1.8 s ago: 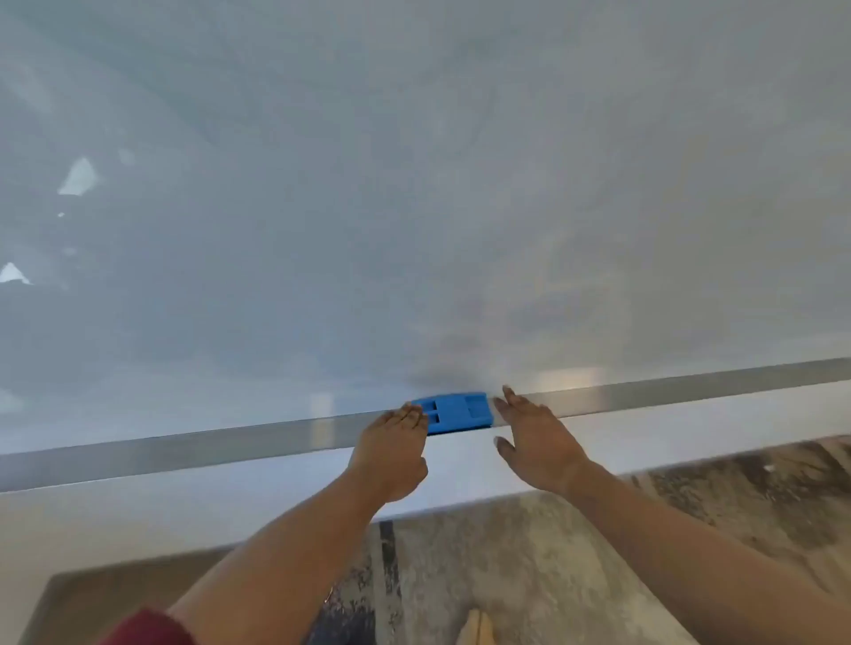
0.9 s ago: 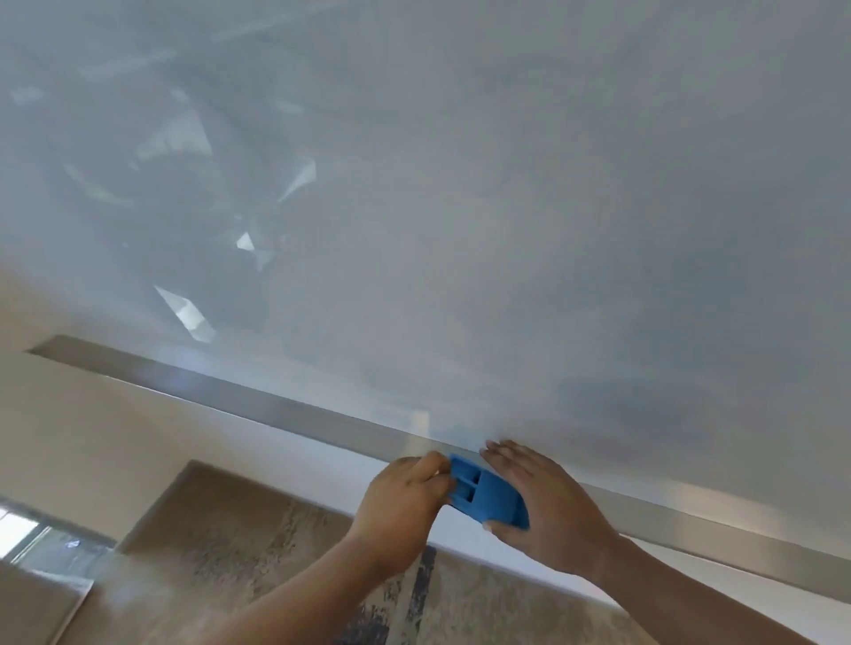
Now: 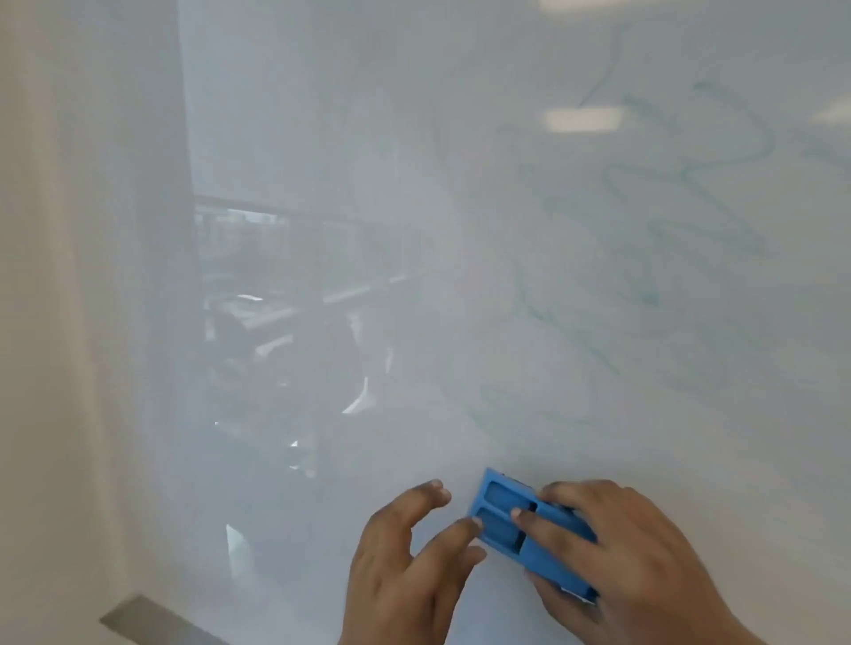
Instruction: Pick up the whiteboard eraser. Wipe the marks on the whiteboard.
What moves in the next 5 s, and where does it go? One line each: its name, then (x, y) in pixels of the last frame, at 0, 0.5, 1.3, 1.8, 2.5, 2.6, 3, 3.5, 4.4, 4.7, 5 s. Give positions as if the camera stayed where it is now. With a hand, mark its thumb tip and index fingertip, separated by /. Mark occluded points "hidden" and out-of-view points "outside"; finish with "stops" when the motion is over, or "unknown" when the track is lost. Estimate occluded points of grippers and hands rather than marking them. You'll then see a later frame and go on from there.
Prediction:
blue whiteboard eraser: (543, 539) (496, 307) (449, 175) (360, 55) (486, 209) (473, 308) outside outside (548, 239) outside (562, 396)
left hand: (487, 555)/(482, 527) (383, 308)/(371, 256) (348, 304)/(340, 244) (362, 292)/(347, 246) (352, 286)/(348, 253) (362, 281)/(351, 240) (396, 219)/(390, 180) (403, 209)/(397, 177) (429, 239)/(436, 185) (453, 258)/(454, 201) (437, 272)/(446, 217)
right hand: (533, 555)/(517, 507) (490, 318)/(484, 288) (446, 199)/(430, 165) (351, 79)/(340, 47) (473, 215)/(461, 190) (463, 288)/(450, 291) outside outside (534, 228)/(530, 225) outside (553, 416)/(538, 399)

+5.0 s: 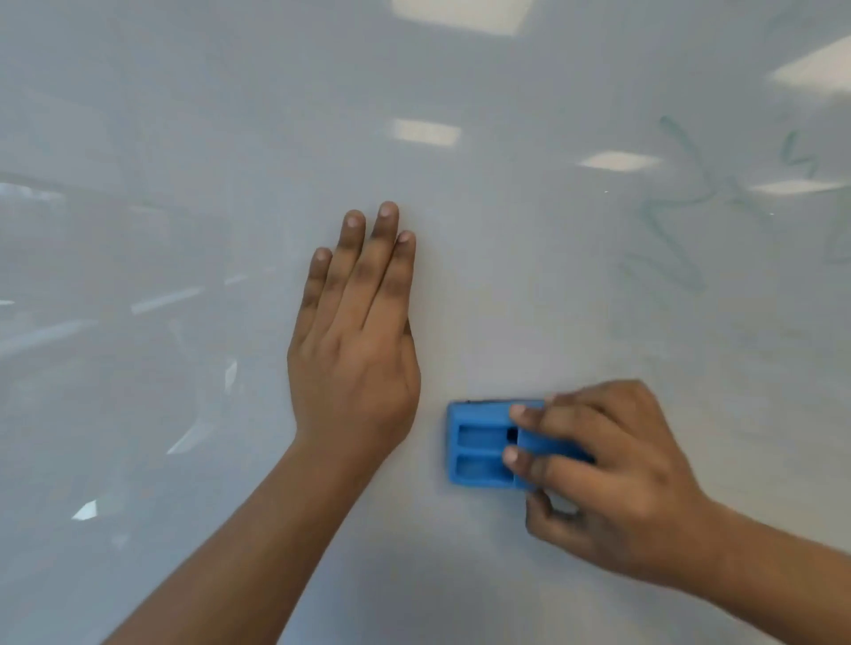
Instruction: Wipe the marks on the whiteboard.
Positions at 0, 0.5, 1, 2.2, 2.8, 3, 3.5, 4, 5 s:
blue whiteboard eraser: (532, 446) (542, 419) (572, 467) outside outside outside (748, 13) (707, 61) (747, 291)
left hand: (370, 300)/(387, 229) (373, 292)/(385, 224) (374, 292)/(385, 223) (486, 234)/(467, 158) (486, 217)/(461, 161) (479, 233)/(464, 158) (571, 228)/(594, 138) (581, 235)/(568, 169) (558, 368)/(550, 302)
right hand: (523, 470)/(510, 454) (529, 434)/(528, 411) (565, 487)/(552, 459) outside outside (631, 22)/outside (739, 69)/outside (701, 110)/(716, 30) (755, 314)/(742, 286)

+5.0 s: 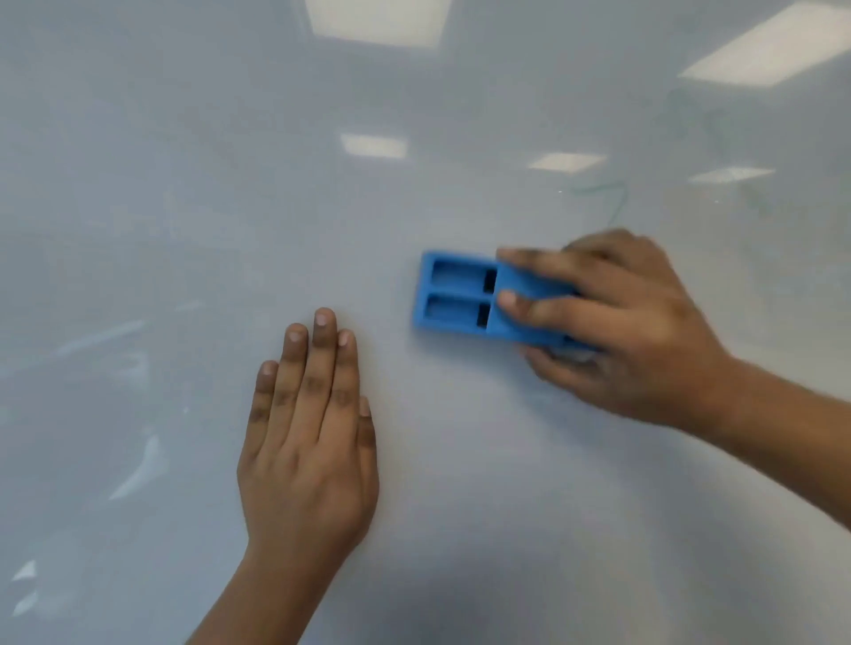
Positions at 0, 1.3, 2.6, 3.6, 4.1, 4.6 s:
blue whiteboard eraser: (512, 301) (596, 354) (680, 189) (762, 274) (646, 553) (660, 413)
left hand: (344, 395)/(325, 327) (442, 346)/(431, 274) (463, 306)/(450, 235) (515, 314)/(504, 247) (519, 315)/(510, 242) (515, 381)/(519, 317)
right hand: (521, 323)/(508, 296) (614, 366)/(590, 348) (685, 230)/(677, 182) (747, 322)/(780, 269) (658, 559)/(648, 566) (709, 426)/(674, 420)

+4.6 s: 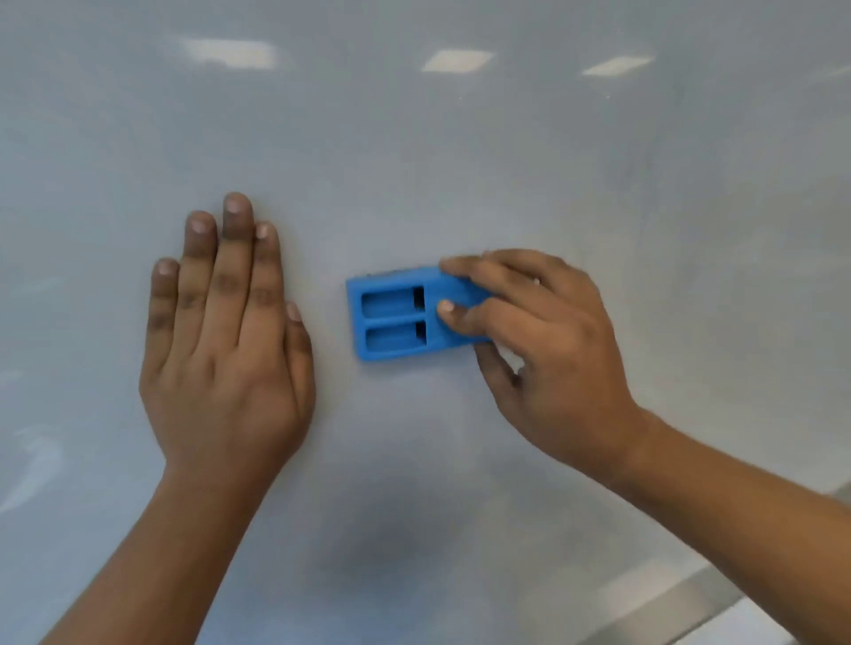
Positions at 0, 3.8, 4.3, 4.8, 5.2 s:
blue whiteboard eraser: (441, 309) hidden hidden hidden (752, 175)

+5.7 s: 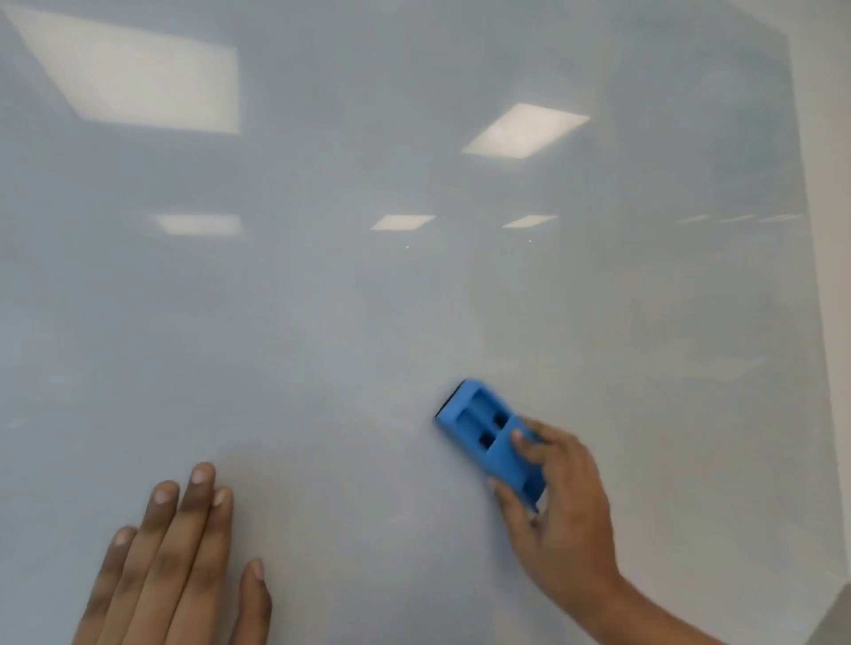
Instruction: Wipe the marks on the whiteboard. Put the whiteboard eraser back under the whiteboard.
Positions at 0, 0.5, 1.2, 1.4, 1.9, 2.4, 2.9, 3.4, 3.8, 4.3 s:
blue whiteboard eraser: (495, 444) (315, 494) (187, 509) (206, 177) outside outside outside outside outside outside
left hand: (279, 538)/(246, 464) outside outside outside outside outside outside outside outside outside
right hand: (488, 470)/(506, 437) (320, 537)/(325, 494) (231, 528)/(238, 460) (189, 212)/(217, 147) outside outside outside outside outside outside

